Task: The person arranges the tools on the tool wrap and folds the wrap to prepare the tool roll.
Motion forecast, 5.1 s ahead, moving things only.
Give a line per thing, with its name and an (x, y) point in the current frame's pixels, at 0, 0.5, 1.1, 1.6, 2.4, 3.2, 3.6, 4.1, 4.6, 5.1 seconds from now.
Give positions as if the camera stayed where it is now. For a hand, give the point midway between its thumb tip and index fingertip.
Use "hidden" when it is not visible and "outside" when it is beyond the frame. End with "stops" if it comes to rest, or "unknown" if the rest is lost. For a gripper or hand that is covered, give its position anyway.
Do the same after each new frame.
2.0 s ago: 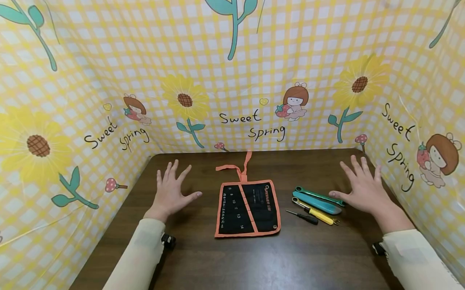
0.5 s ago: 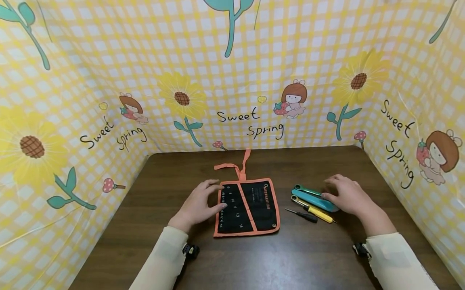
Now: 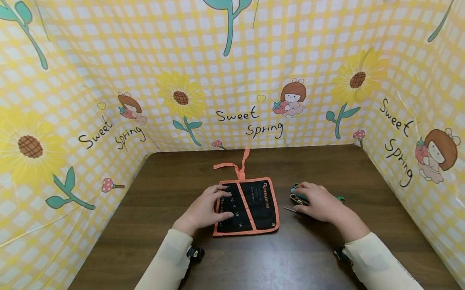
left hand: (224, 203) (226, 213) (227, 212) unknown
right hand: (285, 199) (263, 211) (259, 213) (258, 207) (258, 205) (271, 198) (296, 191) (319, 190) (324, 196) (324, 198)

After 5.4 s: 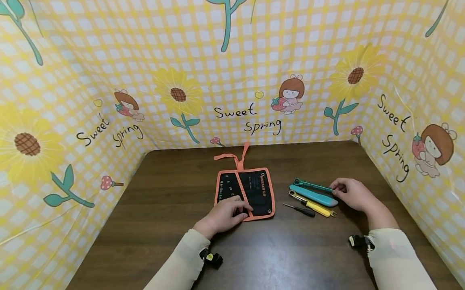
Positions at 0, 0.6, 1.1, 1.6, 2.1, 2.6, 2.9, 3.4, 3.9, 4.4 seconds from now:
green combination wrench: (319, 187) (321, 186) (321, 185) (310, 186) (299, 189) (288, 193) (282, 197) (276, 202) (275, 205) (269, 207)
right hand: (322, 190) (320, 188) (318, 186) (308, 186) (299, 188) (290, 192) (283, 195) (279, 199) (276, 203) (271, 206)

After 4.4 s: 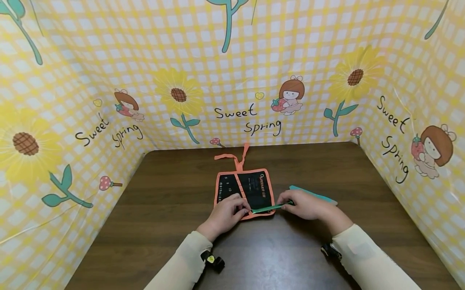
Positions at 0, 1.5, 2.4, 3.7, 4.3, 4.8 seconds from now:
green combination wrench: (270, 208) (267, 209) (259, 210) (256, 213) stops
right hand: (271, 207) (274, 208) (264, 207) (255, 211) stops

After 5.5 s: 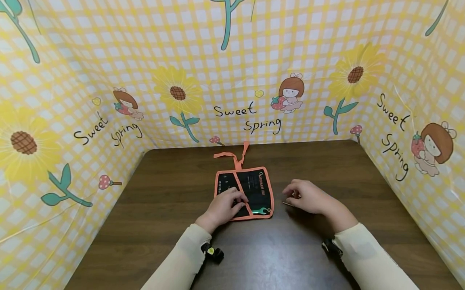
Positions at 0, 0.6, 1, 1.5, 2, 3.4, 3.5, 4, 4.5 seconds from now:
teal utility knife: (311, 193) (311, 193) (311, 193) (311, 193) (313, 195) (311, 193) (311, 193) (301, 193) (289, 193)
right hand: (276, 197) (295, 190) (303, 190) (308, 192) (310, 195) (310, 195) (308, 194) (300, 194) (290, 192)

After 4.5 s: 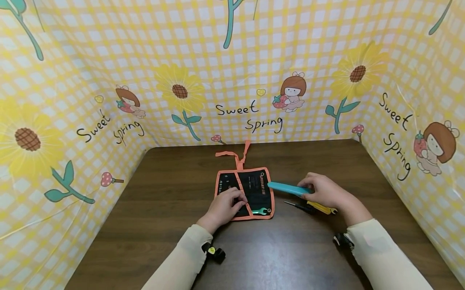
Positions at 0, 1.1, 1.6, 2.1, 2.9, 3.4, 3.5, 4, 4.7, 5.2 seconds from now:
teal utility knife: (291, 189) (274, 194) (268, 197) (264, 198) (260, 199) (262, 198) (262, 198) (260, 198) stops
right hand: (291, 191) (273, 194) (267, 195) (263, 196) (255, 198) (266, 198) (267, 197) (262, 196) stops

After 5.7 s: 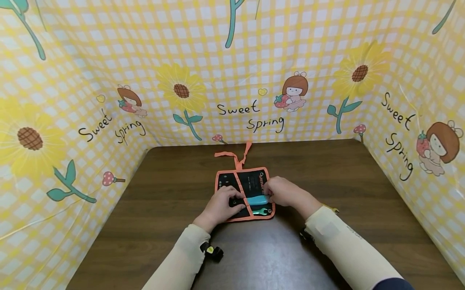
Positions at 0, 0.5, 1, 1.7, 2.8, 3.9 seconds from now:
right hand: (260, 199) (254, 199) (252, 199) (252, 200) (277, 193) (307, 195)

